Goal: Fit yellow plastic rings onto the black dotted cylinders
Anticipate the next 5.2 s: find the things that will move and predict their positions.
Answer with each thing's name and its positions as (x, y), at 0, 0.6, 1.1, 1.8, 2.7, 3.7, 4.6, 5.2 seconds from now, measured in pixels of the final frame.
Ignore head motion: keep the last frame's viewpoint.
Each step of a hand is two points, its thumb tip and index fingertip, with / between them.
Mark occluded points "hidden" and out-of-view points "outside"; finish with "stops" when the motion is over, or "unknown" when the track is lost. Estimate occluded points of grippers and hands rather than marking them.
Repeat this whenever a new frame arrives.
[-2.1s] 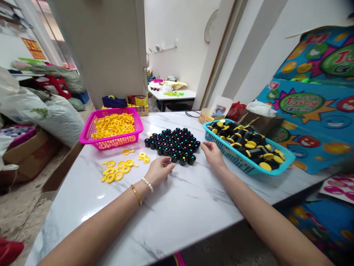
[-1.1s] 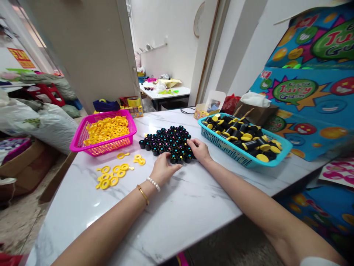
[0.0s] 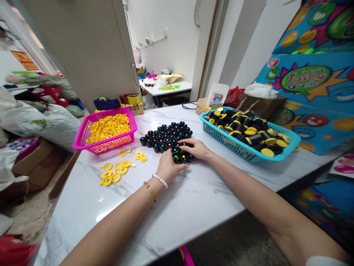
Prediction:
small bunch of black dotted cylinders: (181, 154) (177, 163) (158, 182) (162, 183) stops
black cylinder with teal dot: hidden hidden hidden hidden (92, 246) (105, 245) (97, 254) (100, 256)
yellow plastic ring with tab: hidden hidden hidden hidden (117, 265) (96, 251) (98, 249) (100, 252)
left hand: (187, 165)/(175, 151) (183, 175)/(173, 159) (163, 198)/(153, 181) (154, 204)/(149, 196) (98, 251)/(93, 239) (110, 251)/(108, 243) (98, 240)/(104, 249) (98, 237)/(102, 250)
right hand: (182, 147)/(178, 143) (176, 155)/(173, 151) (156, 174)/(153, 167) (162, 165)/(160, 167) outside (85, 247)/(104, 238) (95, 233)/(103, 240) (90, 252)/(101, 239)

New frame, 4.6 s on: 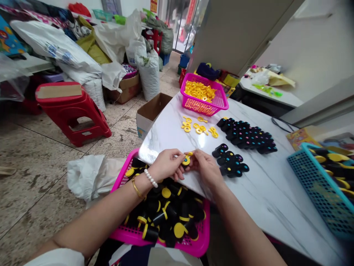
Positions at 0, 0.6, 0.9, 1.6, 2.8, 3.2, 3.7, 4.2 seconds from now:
black cylinder with blue dot: hidden hidden hidden hidden (205, 156) (181, 165) (183, 165) (184, 164)
yellow plastic ring with tab: hidden hidden hidden (187, 129) (223, 187) (185, 165) stops
left hand: (190, 155)/(187, 162) (187, 154)/(185, 162) (188, 155)/(186, 161) (190, 132)/(189, 128) (205, 161)/(207, 154) (184, 169)/(187, 162) (186, 163)/(185, 167) (189, 172)/(188, 162)
right hand: (193, 151)/(188, 158) (185, 157)/(187, 156) (184, 157)/(183, 157) (198, 176)/(195, 178) (226, 188)/(225, 180) (188, 161)/(185, 160) (185, 159)/(187, 162) (193, 160)/(189, 156)

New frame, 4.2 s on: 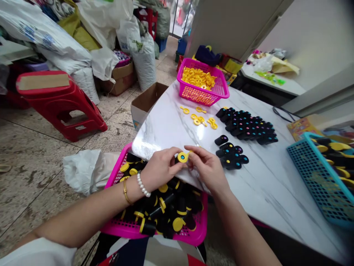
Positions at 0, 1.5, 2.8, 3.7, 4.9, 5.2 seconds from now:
black cylinder with blue dot: (180, 158) (169, 198) hidden hidden hidden hidden
yellow plastic ring with tab: (183, 157) (173, 201) hidden hidden hidden hidden
black cylinder with purple dot: (221, 140) (221, 140) (191, 162) (190, 163) (192, 160) (191, 166)
yellow plastic ring with tab: (203, 157) (203, 157) (205, 168) (194, 162) (195, 160) (194, 164)
left hand: (185, 166)/(185, 156) (173, 210)/(178, 189) (193, 168)/(195, 160) (192, 167)/(191, 164) (197, 169)/(197, 160) (194, 170)/(194, 165)
right hand: (189, 153)/(185, 149) (196, 162)/(199, 159) (204, 169)/(201, 166) (195, 155)/(198, 158) (204, 151)/(196, 156) (191, 159)/(194, 159)

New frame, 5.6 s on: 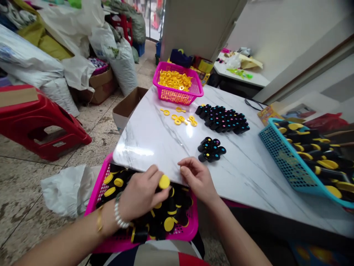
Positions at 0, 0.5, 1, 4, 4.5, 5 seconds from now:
black cylinder with yellow dot: hidden (205, 156) (205, 156) (182, 161) stops
yellow plastic ring with tab: hidden hidden (186, 160) (201, 175) (187, 163) (184, 160)
yellow plastic ring with tab: hidden hidden (188, 152) (219, 171) (219, 171) hidden
left hand: (168, 186)/(162, 182) (174, 147)/(174, 137) (183, 161)/(186, 162) (187, 165)/(184, 156) (184, 168)/(188, 161) (188, 164)/(186, 167)
right hand: (182, 167)/(180, 165) (186, 171)/(184, 174) (198, 167)/(195, 168) (202, 176)/(198, 172) (189, 158)/(184, 156) (186, 156)/(184, 158)

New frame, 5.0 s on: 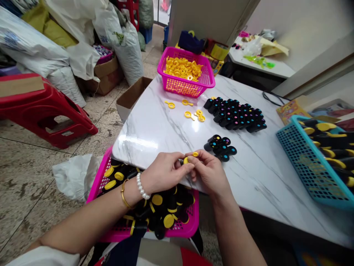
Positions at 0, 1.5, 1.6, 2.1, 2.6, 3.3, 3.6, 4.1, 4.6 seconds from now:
black cylinder with yellow dot: (183, 162) (184, 168) (184, 165) (184, 162) (142, 194) hidden hidden hidden hidden
yellow plastic ring with tab: (187, 160) (187, 167) (187, 163) (187, 160) (145, 187) hidden hidden hidden hidden
yellow plastic ring with tab: hidden hidden hidden hidden (216, 168) (199, 179) (200, 189) (222, 181) (192, 170)
black cylinder with blue dot: hidden hidden hidden hidden (209, 146) (209, 146) (209, 146) (209, 146) (185, 169)
yellow plastic ring with tab: (188, 115) (188, 115) (188, 115) (188, 115) (188, 115) (188, 113) (189, 131) stops
left hand: (191, 165)/(188, 168) (189, 171)/(189, 161) (189, 169)/(188, 161) (189, 168)/(186, 160) (146, 194)/(151, 180) (187, 116)/(183, 106) (189, 129)/(191, 127) (212, 155)/(211, 145) (191, 175)/(195, 168)
right hand: (189, 156)/(187, 157) (189, 160)/(190, 160) (187, 162)/(189, 158) (185, 158)/(188, 157) (222, 177)/(223, 170) (199, 192)/(196, 180) (205, 195)/(200, 189) (223, 184)/(223, 179) (194, 167)/(194, 165)

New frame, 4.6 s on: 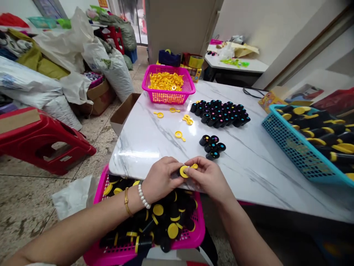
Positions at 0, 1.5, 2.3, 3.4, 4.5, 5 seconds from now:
yellow plastic ring with tab: (179, 134) (179, 134) (179, 134) (179, 134) (179, 134) (201, 154)
left hand: (185, 177)/(189, 170) (189, 179)/(187, 170) (189, 179)/(185, 173) (129, 195)/(125, 190) (128, 184)/(129, 179) (214, 167)/(198, 156)
right hand: (185, 168)/(187, 167) (187, 169)/(189, 165) (178, 170)/(180, 168) (147, 220)/(141, 197) (161, 161)/(165, 144) (195, 191)/(188, 181)

